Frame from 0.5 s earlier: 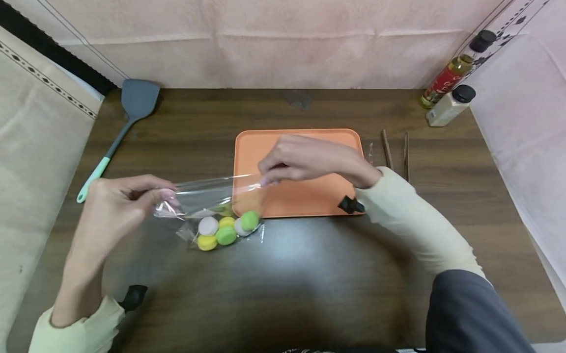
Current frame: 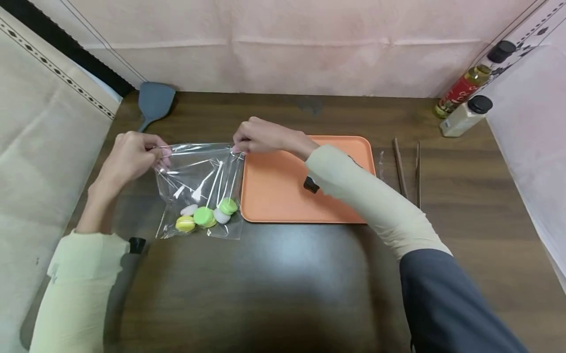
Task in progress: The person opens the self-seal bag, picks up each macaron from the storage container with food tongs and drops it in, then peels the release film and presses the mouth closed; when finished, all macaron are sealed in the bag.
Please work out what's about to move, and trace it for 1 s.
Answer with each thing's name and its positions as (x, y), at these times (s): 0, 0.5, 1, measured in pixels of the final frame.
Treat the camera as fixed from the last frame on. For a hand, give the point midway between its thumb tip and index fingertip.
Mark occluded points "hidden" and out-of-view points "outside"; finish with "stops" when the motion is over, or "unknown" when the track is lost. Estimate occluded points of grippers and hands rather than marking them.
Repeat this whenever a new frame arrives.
clear self-seal bag of macarons: (201, 191) (198, 180) (199, 176)

